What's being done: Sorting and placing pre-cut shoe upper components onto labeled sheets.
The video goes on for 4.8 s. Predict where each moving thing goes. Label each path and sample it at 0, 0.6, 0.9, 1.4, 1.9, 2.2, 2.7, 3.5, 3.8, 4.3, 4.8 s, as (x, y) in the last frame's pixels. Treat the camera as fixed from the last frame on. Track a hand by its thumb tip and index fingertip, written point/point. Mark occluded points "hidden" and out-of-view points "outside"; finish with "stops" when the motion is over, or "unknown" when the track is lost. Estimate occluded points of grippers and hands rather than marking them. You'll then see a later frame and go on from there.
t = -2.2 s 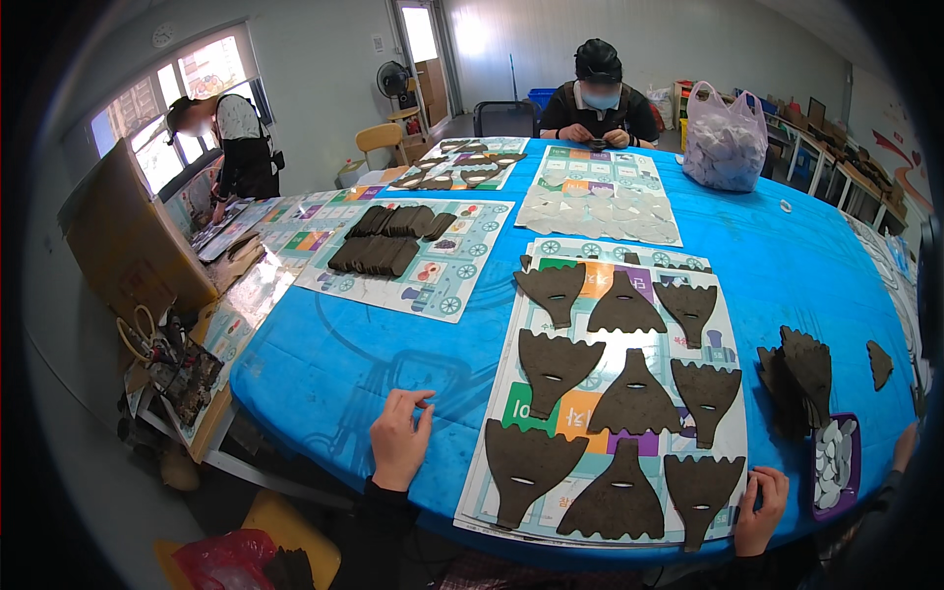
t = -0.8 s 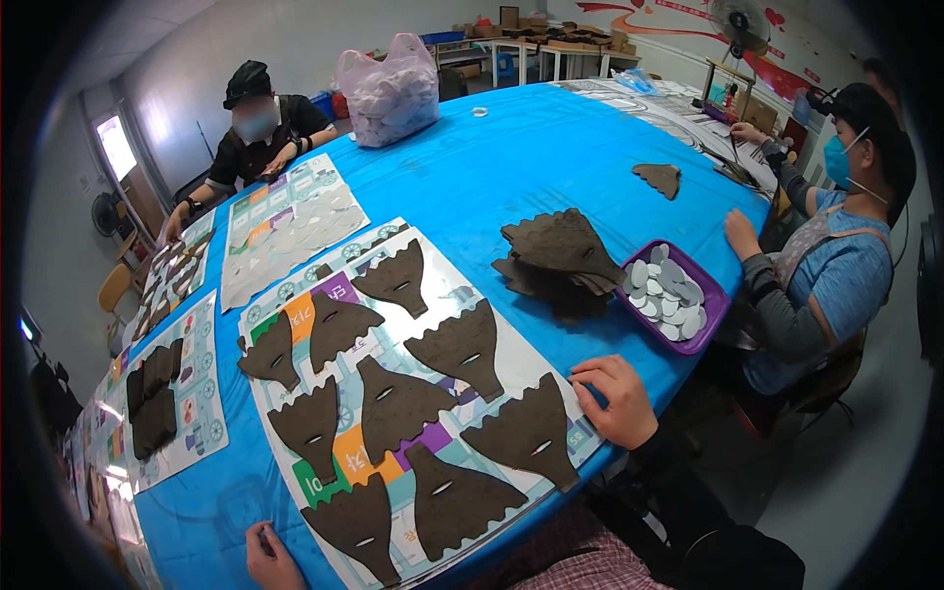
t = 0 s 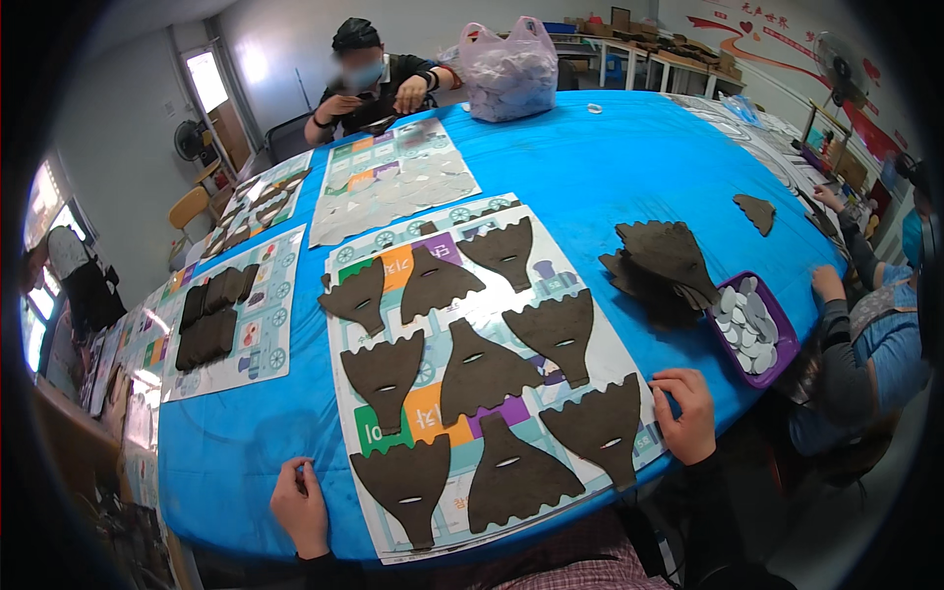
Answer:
left hand: (305, 467)/(306, 465) (308, 465)/(310, 464) (304, 466)/(305, 464) (308, 466)/(302, 462) (305, 466)/(299, 467) (309, 460)/(303, 457) (306, 458)/(300, 453) (295, 460)/(289, 458) stops

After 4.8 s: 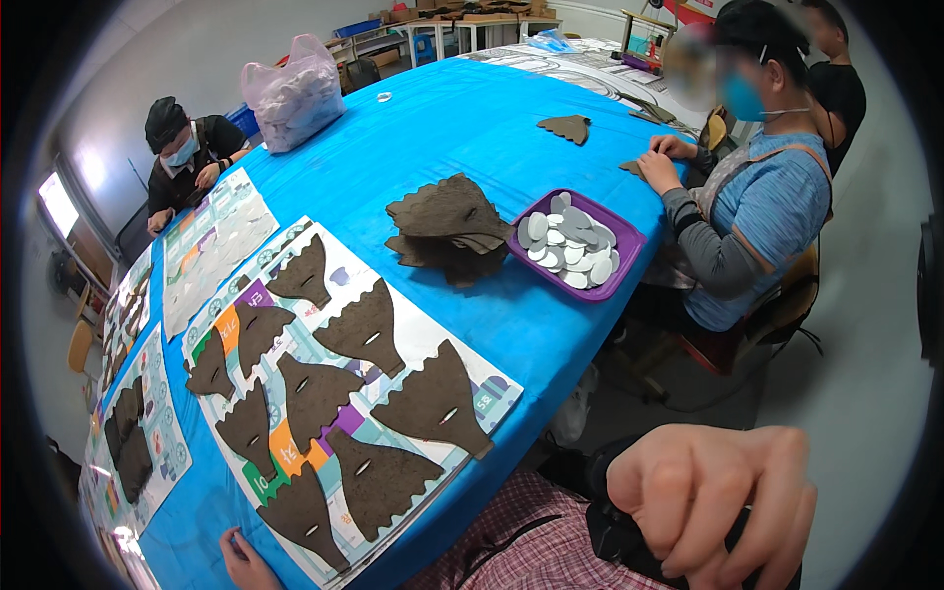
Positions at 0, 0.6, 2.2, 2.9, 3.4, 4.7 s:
right hand: outside (510, 360)/(513, 366) (509, 313)/(534, 333) unknown

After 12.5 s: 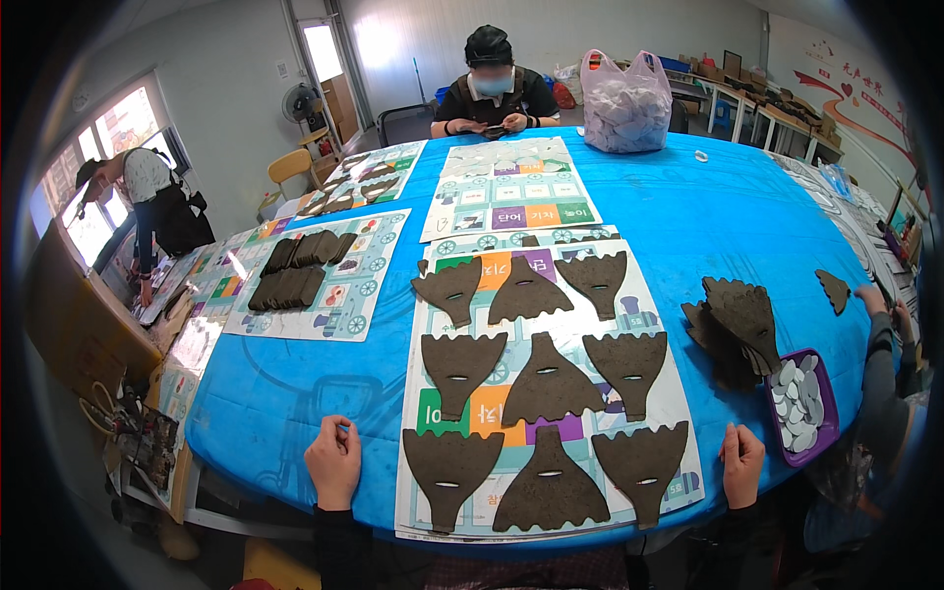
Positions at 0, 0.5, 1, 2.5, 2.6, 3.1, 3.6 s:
right hand: (730, 426)/(730, 455) (729, 426)/(730, 454) (720, 430)/(729, 436) stops

